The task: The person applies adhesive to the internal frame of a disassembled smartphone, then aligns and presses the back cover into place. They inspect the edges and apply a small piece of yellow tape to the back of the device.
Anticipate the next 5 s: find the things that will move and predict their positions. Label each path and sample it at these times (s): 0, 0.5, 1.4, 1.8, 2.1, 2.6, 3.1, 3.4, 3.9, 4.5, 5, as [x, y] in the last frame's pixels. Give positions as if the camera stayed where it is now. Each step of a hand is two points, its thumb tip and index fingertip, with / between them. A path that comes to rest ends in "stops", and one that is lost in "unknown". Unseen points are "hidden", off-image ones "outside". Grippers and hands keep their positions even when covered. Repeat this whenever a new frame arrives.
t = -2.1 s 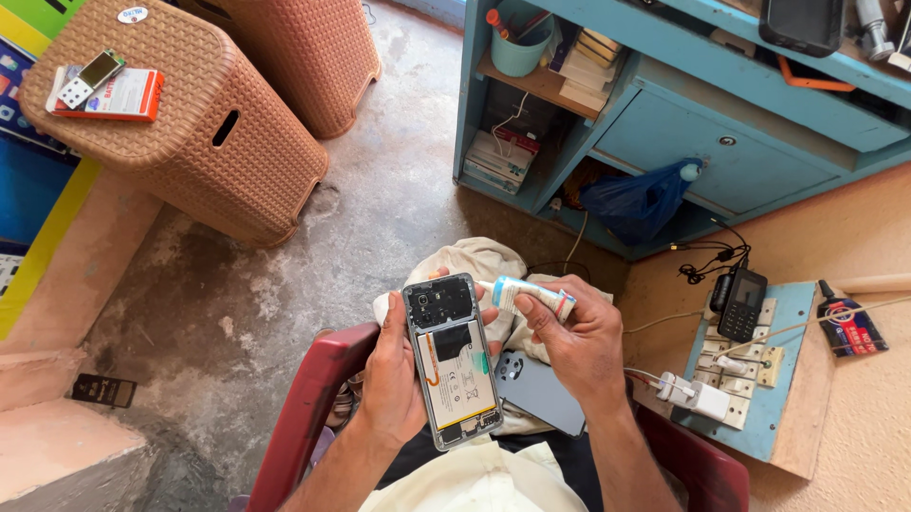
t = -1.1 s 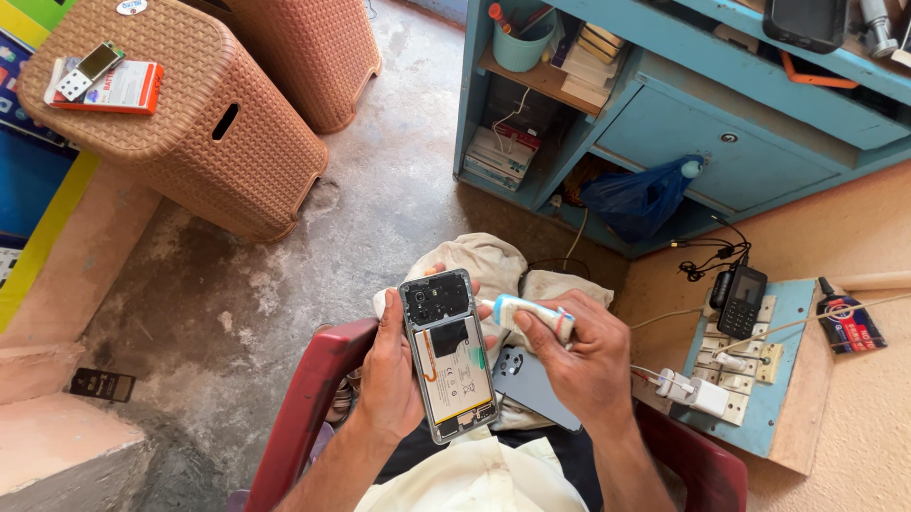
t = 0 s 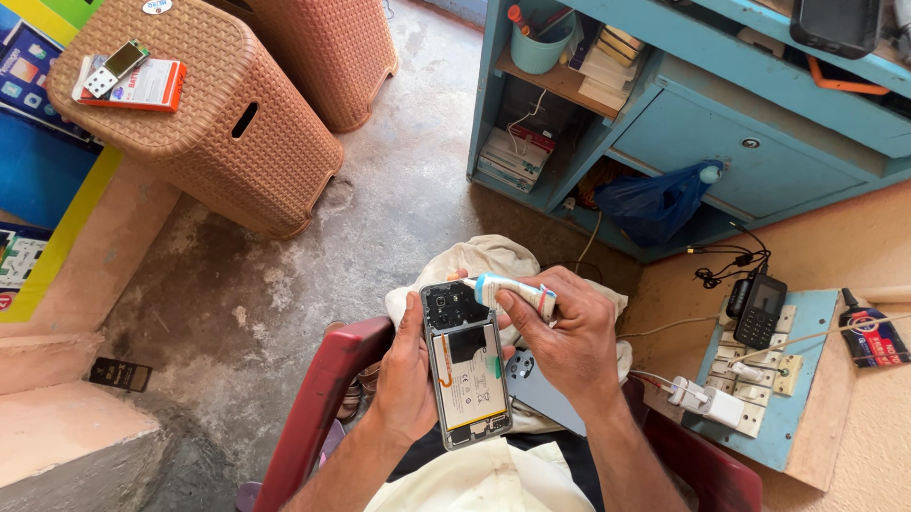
white and blue glue tube: [512, 294] [514, 297] [486, 307] [519, 300] [515, 300] [585, 290] [540, 293] [518, 304] [498, 310] [496, 318] [496, 330]
left hand: [407, 296]/[465, 273] [408, 295]/[466, 272] [416, 299]/[465, 276] [409, 297]/[464, 268] [407, 298]/[463, 271] [408, 290]/[479, 279] [422, 291]/[501, 293] [424, 292]/[499, 303] [423, 296]/[489, 302] stops
right hand: [502, 298]/[504, 286] [503, 301]/[509, 290] [476, 314]/[482, 297] [506, 301]/[511, 290] [504, 302]/[508, 292] [592, 289]/[584, 282] [537, 300]/[531, 291] [514, 309]/[510, 298] [495, 314]/[492, 298] [492, 323]/[491, 314] [492, 331]/[493, 326]

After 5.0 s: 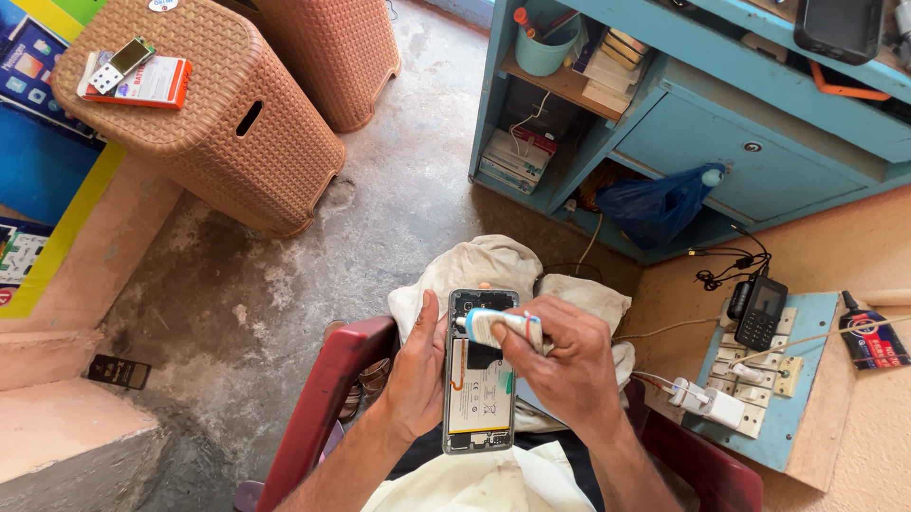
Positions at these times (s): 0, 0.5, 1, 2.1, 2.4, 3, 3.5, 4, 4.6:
opened smartphone with exposed battery: [481, 373] [480, 374] [485, 389] [507, 351] [513, 349] stops
white and blue glue tube: [501, 329] [499, 339] [544, 278] [679, 358] [676, 358] [591, 312] [478, 227] [495, 244] [519, 304]
small white glue cap: hidden hidden hidden hidden hidden outside outside outside [586, 292]
left hand: [427, 295]/[494, 298] [428, 298]/[493, 302] [436, 301]/[522, 318] [567, 318]/[544, 320] [572, 314]/[531, 318] [593, 315]/[613, 297] [489, 242]/[489, 211] [508, 264]/[506, 224] [536, 328]/[538, 274]
right hand: [497, 330]/[499, 324] [495, 339]/[497, 335] [541, 284]/[540, 282] [682, 383]/[662, 346] [673, 377]/[648, 343] [590, 343]/[566, 319] [829, 22]/outside [842, 4]/[841, 5] [583, 298]/[570, 290]

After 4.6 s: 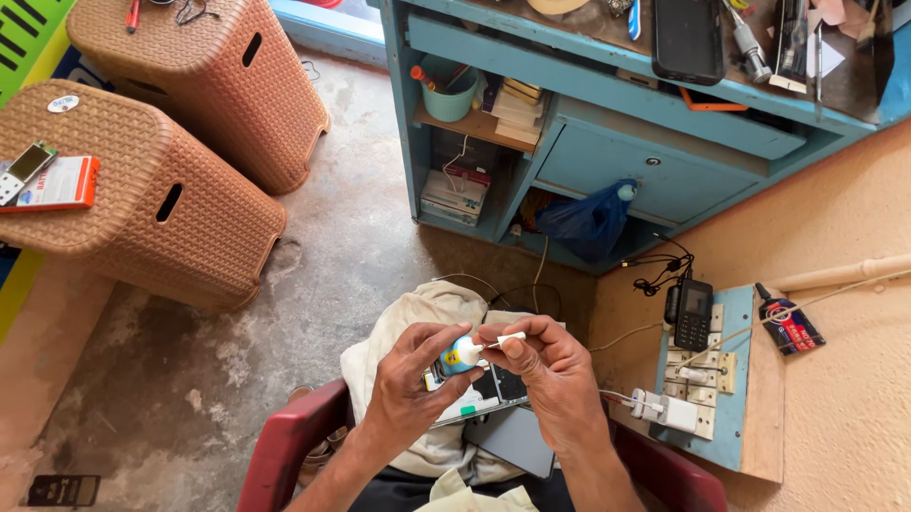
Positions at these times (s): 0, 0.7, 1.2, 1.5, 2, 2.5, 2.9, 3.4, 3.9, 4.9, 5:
white and blue glue tube: [454, 358] [453, 362] [449, 360] [458, 360] [588, 247] [740, 20] hidden hidden hidden hidden hidden
small white glue cap: [511, 338] [511, 343] [509, 340] [495, 346] [645, 196] outside hidden hidden hidden hidden hidden
green phone back cover with grey inner side: [511, 438] [511, 438] [511, 438] [511, 438] [511, 438] [511, 438] [511, 438] [576, 456] [466, 463] [452, 473] [452, 473]
left hand: [478, 377]/[468, 325] [477, 382]/[469, 327] [470, 375]/[464, 326] [468, 375]/[465, 327] [504, 367]/[466, 289] [427, 392]/[406, 344] [414, 429]/[406, 390] [474, 466]/[477, 472] [457, 459]/[464, 455] [467, 419]/[464, 422] [462, 423]/[458, 426]
right hand: [515, 341]/[503, 333] [513, 345]/[504, 336] [505, 344]/[503, 337] [487, 351]/[485, 344] [602, 253]/[618, 240] [773, 18]/outside [547, 420]/[555, 404] [633, 469]/[626, 452] [510, 498]/[501, 428] [507, 462]/[505, 425] [506, 462]/[503, 428]

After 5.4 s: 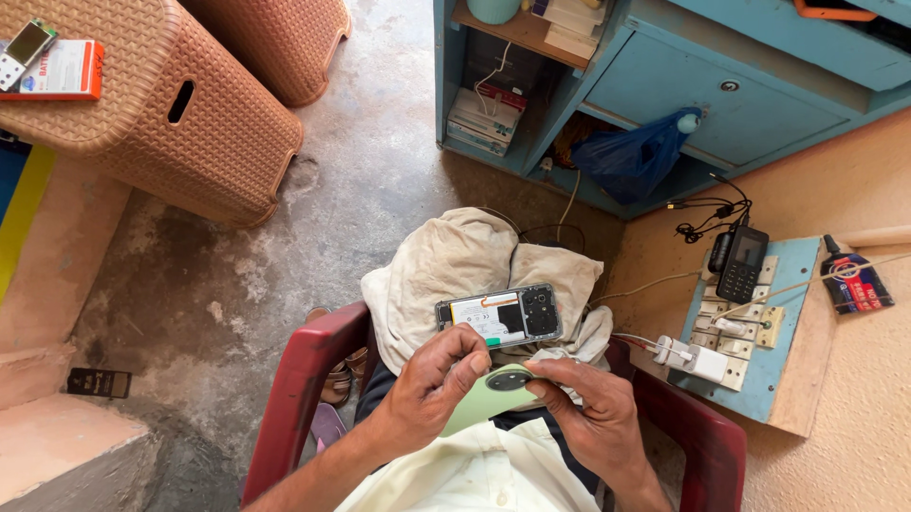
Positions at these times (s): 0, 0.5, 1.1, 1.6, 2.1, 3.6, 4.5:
green phone back cover with grey inner side: [481, 398] [478, 401] [468, 397] [458, 363] [486, 338] [463, 345] [455, 348]
left hand: [482, 359]/[481, 364] [361, 309]/[348, 301] [458, 391]/[457, 381] [461, 419]/[453, 405] [484, 420]/[478, 402] [465, 389]/[450, 374] [456, 409]/[456, 389]
right hand: [533, 391]/[530, 366] [544, 391]/[543, 367] [512, 393]/[504, 375] [517, 403]/[514, 403] [518, 390]/[505, 388] [509, 382]/[508, 376] [506, 387]/[506, 379]

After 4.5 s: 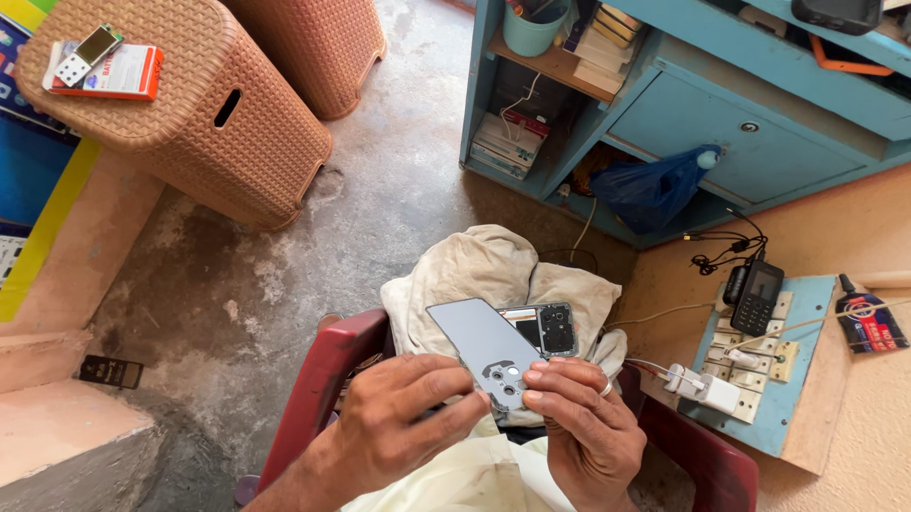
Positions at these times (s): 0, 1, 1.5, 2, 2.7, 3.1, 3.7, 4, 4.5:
green phone back cover with grey inner side: [488, 353] [485, 349] [486, 351] [488, 374] [490, 386] stops
left hand: [478, 415]/[482, 395] [494, 437]/[508, 419] [496, 437]/[508, 422] [460, 381]/[454, 311] [481, 372]/[483, 336] [470, 323]/[470, 322] [472, 353]/[472, 342] [486, 356]/[482, 347] [450, 318]/[449, 308]
right hand: [525, 399]/[527, 391] [526, 404]/[529, 398] [524, 405]/[526, 397] [566, 385]/[572, 360] [530, 418]/[537, 353] [532, 421]/[541, 352] [536, 420]/[543, 345] [529, 425]/[532, 350] [532, 427]/[540, 348]

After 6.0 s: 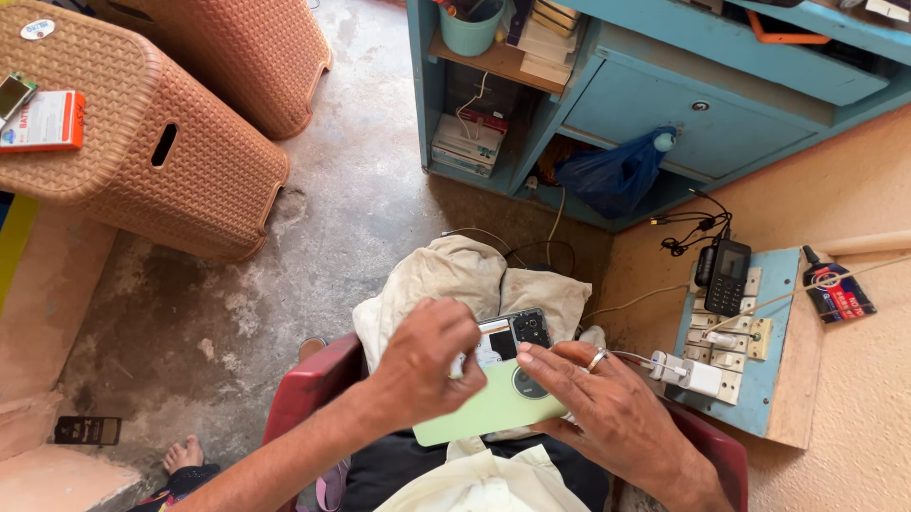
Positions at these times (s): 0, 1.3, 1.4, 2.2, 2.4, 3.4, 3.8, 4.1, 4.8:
green phone back cover with grey inner side: [491, 400] [486, 417] [486, 415] [496, 395] [496, 391] stops
left hand: [467, 356]/[462, 348] [480, 374]/[479, 374] [482, 377]/[482, 376] [441, 312]/[442, 315] [486, 356]/[480, 347] [461, 333]/[458, 329] [493, 355]/[492, 347] [482, 324]/[479, 327] [495, 349]/[493, 353]
right hand: [538, 429]/[523, 353] [544, 444]/[533, 359] [544, 443]/[533, 358] [551, 425]/[551, 340] [549, 419]/[544, 337] stops

